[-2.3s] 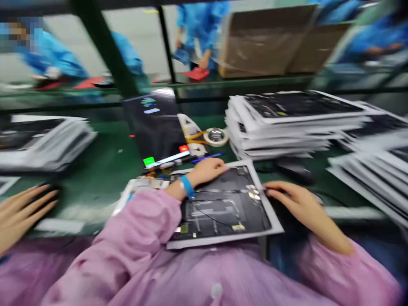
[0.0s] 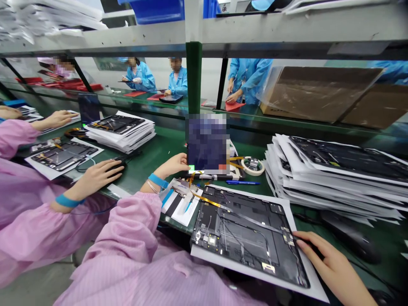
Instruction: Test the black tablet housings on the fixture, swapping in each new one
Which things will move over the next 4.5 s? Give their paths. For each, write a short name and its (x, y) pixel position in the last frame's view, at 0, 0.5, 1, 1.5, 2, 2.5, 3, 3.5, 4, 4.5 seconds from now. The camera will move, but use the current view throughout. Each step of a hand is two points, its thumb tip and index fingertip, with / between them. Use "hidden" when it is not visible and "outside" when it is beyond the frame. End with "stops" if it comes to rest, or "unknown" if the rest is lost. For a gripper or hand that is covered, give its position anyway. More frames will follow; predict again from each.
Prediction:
black cable with silver plug: (296, 238) (294, 236) (295, 237) (294, 237) (298, 238) (366, 277) (382, 294) stops
thin black earphone cable: hidden hidden hidden hidden hidden (329, 261) (329, 261) (329, 261) (329, 261) (314, 246)
left hand: (191, 169)/(190, 161) (195, 168)/(189, 161) (186, 154)/(189, 144) (189, 156)/(191, 144) (271, 203)/(261, 196) (268, 203)/(256, 206) stops
right hand: (297, 243)/(291, 235) (298, 243)/(293, 235) (298, 243)/(292, 234) (297, 243)/(292, 235) (300, 242)/(294, 236) (340, 270)/(341, 248) (368, 296)/(356, 283) (335, 299)/(321, 277) (341, 303)/(334, 298) (312, 249)/(310, 252)

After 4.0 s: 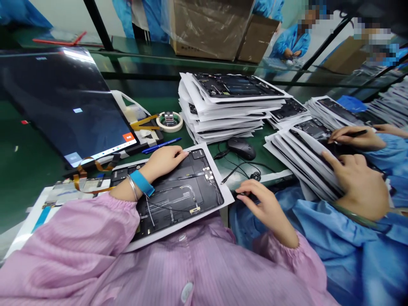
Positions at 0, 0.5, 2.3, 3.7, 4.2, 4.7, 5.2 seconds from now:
thin black earphone cable: (228, 178) (221, 170) (217, 167) (210, 165) (207, 166) (182, 173) (182, 173)
right hand: (239, 194)/(236, 194) (220, 173)/(221, 174) (230, 158)/(230, 150) (217, 165)/(214, 163) (212, 170)/(211, 162) unknown

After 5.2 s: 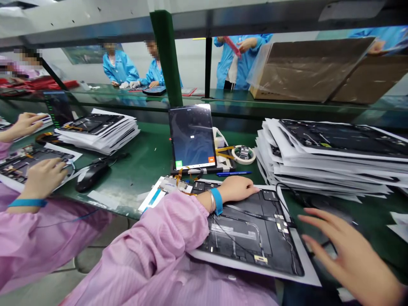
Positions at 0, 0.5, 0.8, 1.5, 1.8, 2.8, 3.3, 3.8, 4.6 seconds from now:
black tablet housing on white sheet: (247, 228) (247, 228) (247, 228) (247, 228) (247, 228) (247, 228) (247, 228) (247, 228) (228, 231)
blue pen: (234, 173) (234, 173) (230, 175) (321, 222) (321, 221) (234, 175) stops
orange and silver ribbon cable: (247, 213) (247, 213) (247, 213) (247, 213) (247, 213) (220, 201) (219, 191) (219, 199) (202, 160)
left hand: (260, 190)/(249, 194) (260, 191)/(254, 190) (200, 150)/(201, 142) (212, 185)/(208, 178) (228, 215)/(220, 205) (211, 201)/(216, 207) (215, 193)/(216, 194) (212, 201)/(216, 203) (196, 161)/(197, 155)
right hand: (309, 234)/(304, 219) (299, 221)/(287, 209) (245, 178)/(242, 178) (284, 212)/(289, 215) (286, 212)/(291, 216) (231, 188)/(236, 187) (230, 186)/(235, 188) (230, 188)/(235, 189) (238, 185)/(244, 187)

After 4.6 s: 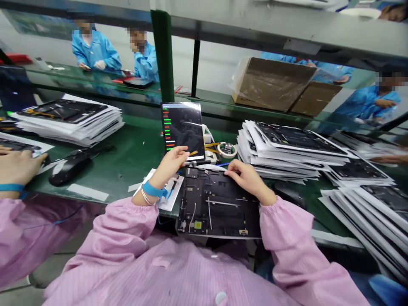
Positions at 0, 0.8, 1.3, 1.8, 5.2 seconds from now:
black tablet housing on white sheet: (220, 204) (111, 116) (126, 136) (135, 148) (135, 148)
black tablet housing on white sheet: (298, 140) (298, 140) (298, 140) (298, 140) (214, 202)
orange and silver ribbon cable: (190, 155) (175, 167) (175, 167) (175, 167) hidden
thin black earphone cable: hidden (220, 146) (250, 202) (267, 189) (267, 189)
left hand: (190, 152)/(189, 148) (101, 129)/(101, 125) unknown
right hand: (225, 172)/(229, 174) (215, 160)/(215, 144) (251, 215)/(246, 194) (314, 177)/(309, 166) (239, 210)/(241, 193)

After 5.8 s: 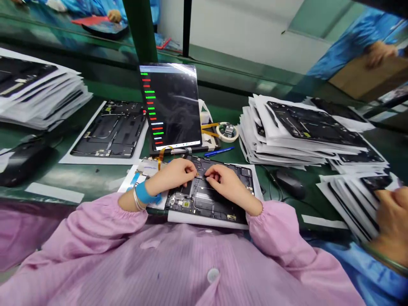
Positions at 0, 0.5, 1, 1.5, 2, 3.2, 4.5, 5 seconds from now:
orange and silver ribbon cable: (194, 176) (192, 175) (195, 177) (195, 178) (199, 179) (231, 190) stops
black cable with silver plug: hidden hidden hidden hidden hidden (282, 215) (280, 224) (271, 208)
left hand: (195, 175)/(196, 177) (195, 175)/(198, 178) (196, 178)/(200, 181) (196, 179)/(201, 183) (200, 180)/(201, 183) (234, 165)/(227, 165) (236, 169)/(229, 172) (237, 169)/(229, 171)
right hand: (208, 180)/(206, 178) (201, 180)/(202, 181) (199, 180)/(204, 183) (200, 181)/(204, 183) (201, 180)/(203, 181) (298, 208)/(293, 201) (281, 228)/(272, 215) (271, 205)/(263, 204)

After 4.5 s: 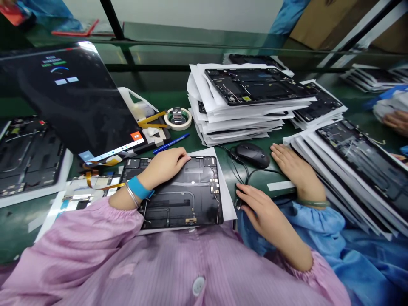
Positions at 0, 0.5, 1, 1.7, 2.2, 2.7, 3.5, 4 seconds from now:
black cable with silver plug: (239, 202) (226, 189) (226, 187) (220, 181) (220, 180) (225, 180) (229, 189) (228, 189)
left hand: (190, 157)/(186, 161) (190, 156)/(186, 160) (190, 156)/(186, 160) (178, 143)/(177, 140) (73, 102)/(57, 73) (194, 156)/(189, 156) (193, 157)/(192, 160) (193, 158)/(192, 160)
right hand: (245, 204)/(234, 194) (230, 185)/(223, 185) (234, 185)/(224, 180) (224, 187)/(220, 177) (224, 187)/(221, 176) (234, 183)/(223, 178) (231, 186)/(228, 185) (227, 191)/(230, 188)

